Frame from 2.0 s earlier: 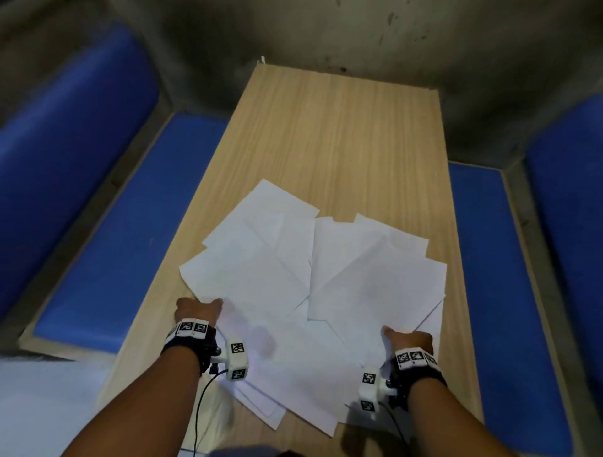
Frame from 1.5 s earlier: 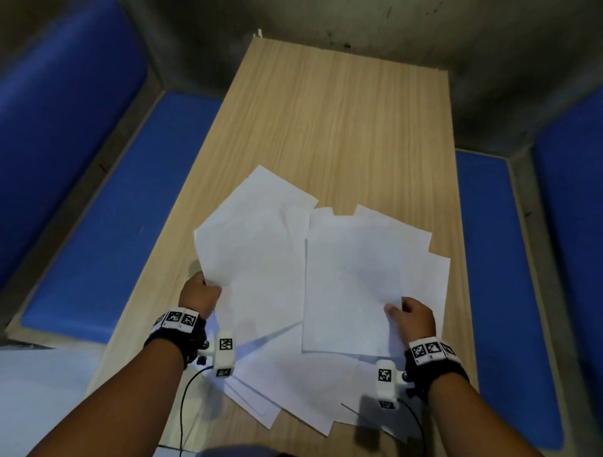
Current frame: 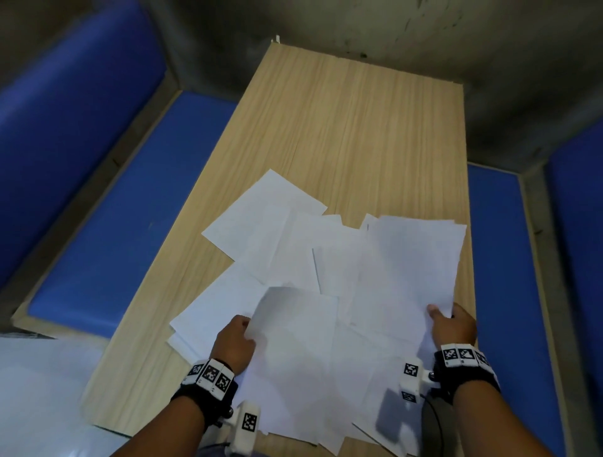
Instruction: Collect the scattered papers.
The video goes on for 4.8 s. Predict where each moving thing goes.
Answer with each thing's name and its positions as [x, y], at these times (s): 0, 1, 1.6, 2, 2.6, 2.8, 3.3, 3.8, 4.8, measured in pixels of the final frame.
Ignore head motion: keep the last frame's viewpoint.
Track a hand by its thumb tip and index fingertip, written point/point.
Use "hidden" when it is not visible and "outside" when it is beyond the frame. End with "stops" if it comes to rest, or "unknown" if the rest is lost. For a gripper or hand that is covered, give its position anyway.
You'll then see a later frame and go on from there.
stack of white paper: [290, 358] [245, 277] [258, 256] [261, 289] [302, 332] [315, 312] [315, 312] [300, 294] [199, 295]
white paper sheets: [410, 281] [351, 325] [366, 318] [405, 304] hidden hidden hidden hidden hidden
white paper sheets: hidden hidden hidden hidden hidden hidden [389, 284] [389, 284] [404, 290]
left hand: [250, 341]/[252, 329] [224, 279]/[219, 277] [248, 271]/[226, 265] [239, 293]/[235, 281] [273, 340]/[273, 311] [271, 312]/[270, 289] [285, 315]/[278, 290] [264, 294]/[258, 292] [180, 310]/[178, 311]
right hand: [430, 305]/[436, 307] [389, 318]/[393, 313] [407, 327]/[398, 313] [426, 310]/[421, 304] [330, 345]/[348, 325] [335, 334]/[362, 302] [342, 322]/[352, 295] [348, 327]/[356, 304] [448, 307]/[447, 302]

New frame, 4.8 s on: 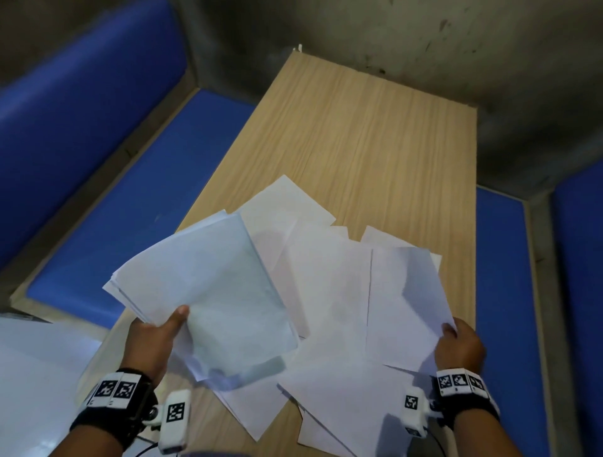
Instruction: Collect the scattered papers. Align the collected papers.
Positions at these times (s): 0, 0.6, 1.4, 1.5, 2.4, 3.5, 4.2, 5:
stack of white paper: [207, 294] [210, 299] [199, 309] [201, 309] [215, 309] [239, 297] [281, 307] [358, 315]
white paper sheets: [407, 306] [343, 382] [332, 299] [331, 297] [414, 296] [414, 383] [421, 347] hidden
left hand: [186, 306]/[183, 307] [186, 313]/[184, 309] [176, 321]/[171, 318] [177, 320]/[173, 316] [193, 318]/[189, 314] [215, 304]/[210, 303] [278, 307]/[273, 300] [307, 323]/[302, 298]
right hand: [450, 328]/[448, 322] [378, 370]/[381, 354] [344, 310]/[377, 302] [350, 314]/[370, 304] [440, 323]/[445, 330] [452, 409]/[456, 387] [458, 379]/[465, 362] [379, 344]/[391, 324]

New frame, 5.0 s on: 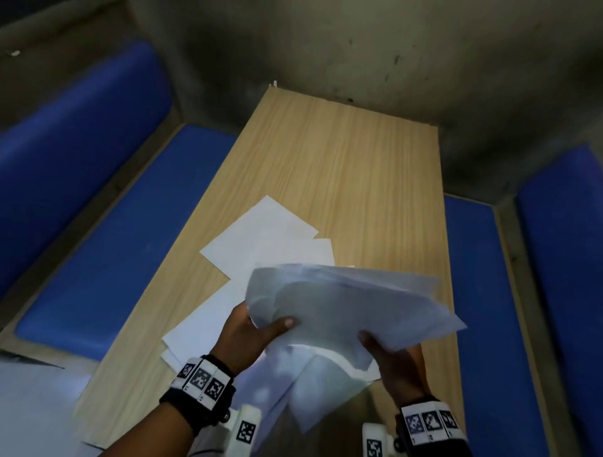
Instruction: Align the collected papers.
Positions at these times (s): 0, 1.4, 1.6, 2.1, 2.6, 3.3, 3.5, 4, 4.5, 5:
stack of white paper: [339, 311] [326, 318] [309, 299] [148, 283] [147, 306] [157, 305] [161, 303] [171, 303] [163, 306] [145, 328]
white paper sheets: [217, 335] [217, 335] [217, 335] [234, 383] [245, 377] [281, 290] [287, 286] [321, 331] [363, 300] [263, 253]
left hand: [293, 320]/[287, 299] [298, 331]/[287, 314] [278, 304]/[269, 305] [140, 313]/[129, 315] [138, 332]/[130, 336] [146, 326]/[141, 336] [151, 325]/[146, 331] [160, 323]/[155, 340] [152, 325]/[144, 346] [136, 344]/[127, 364]
right hand: [360, 336]/[370, 317] [346, 330]/[356, 317] [332, 311]/[341, 294] [261, 352]/[282, 329] [295, 348]/[295, 342] [320, 300]/[330, 292] [331, 300]/[332, 302] [357, 349]/[372, 339] [393, 325]/[404, 314] [287, 278]/[306, 285]

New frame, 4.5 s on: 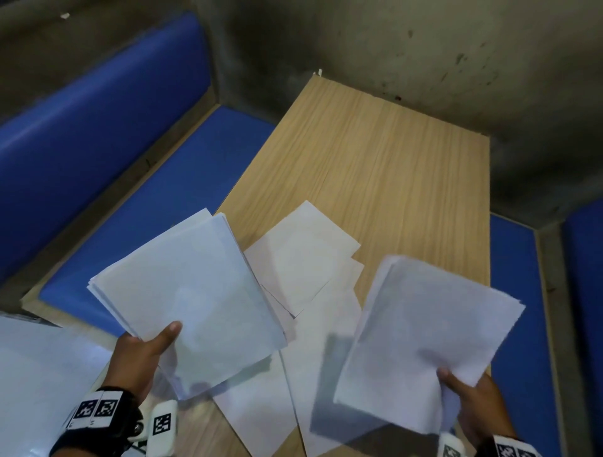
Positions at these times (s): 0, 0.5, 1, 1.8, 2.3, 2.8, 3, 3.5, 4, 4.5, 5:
stack of white paper: [190, 302] [169, 320] [164, 324] [166, 329] [174, 323] [198, 309] [197, 305] [175, 319] [165, 316] [124, 321] [99, 304]
white paper sheets: [426, 344] [306, 265] [300, 267] [297, 251] [297, 266] [328, 343] [333, 330] [308, 281] [316, 265] [273, 339] [286, 369]
left hand: [178, 322]/[167, 341] [159, 337]/[147, 357] [153, 343]/[144, 349] [152, 348]/[138, 345] [160, 342]/[152, 341] [182, 331]/[176, 327] [181, 328]/[176, 326] [163, 338]/[155, 347] [153, 337]/[145, 350] [119, 341]/[110, 351] [90, 324]/[85, 345]
right hand: [434, 360]/[445, 347] [318, 286]/[335, 294] [314, 301]/[314, 298] [307, 294]/[310, 286] [318, 286]/[328, 284] [363, 342]/[372, 344] [365, 331]/[367, 323] [331, 301]/[336, 306] [339, 281]/[353, 278] [308, 329]/[309, 315] [330, 358]/[323, 352]

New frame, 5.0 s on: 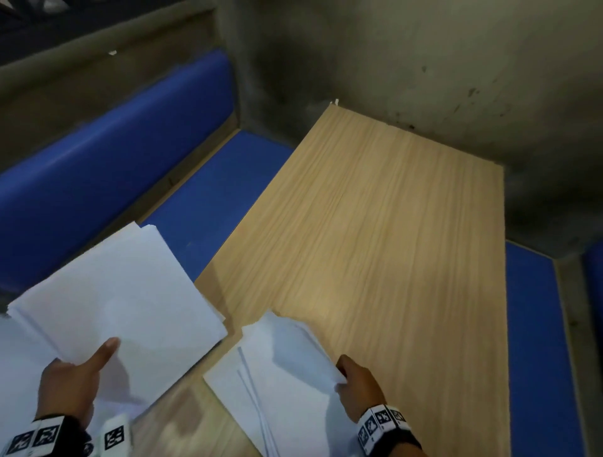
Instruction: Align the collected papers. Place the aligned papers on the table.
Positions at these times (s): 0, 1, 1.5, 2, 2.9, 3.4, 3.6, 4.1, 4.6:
stack of white paper: [122, 316] [370, 386] [380, 396] [380, 408] [374, 419] [365, 411] [362, 405] [354, 392] [341, 404]
left hand: [113, 334]/[106, 355] [331, 376]/[324, 361] [335, 386]/[328, 358] [349, 420]/[337, 373] [342, 422]/[322, 355] [334, 428]/[329, 387] unknown
right hand: [340, 383]/[333, 377] [403, 427]/[426, 399] [489, 430]/[450, 398] [393, 425]/[422, 404] [400, 437]/[421, 407] [391, 447]/[400, 435] unknown

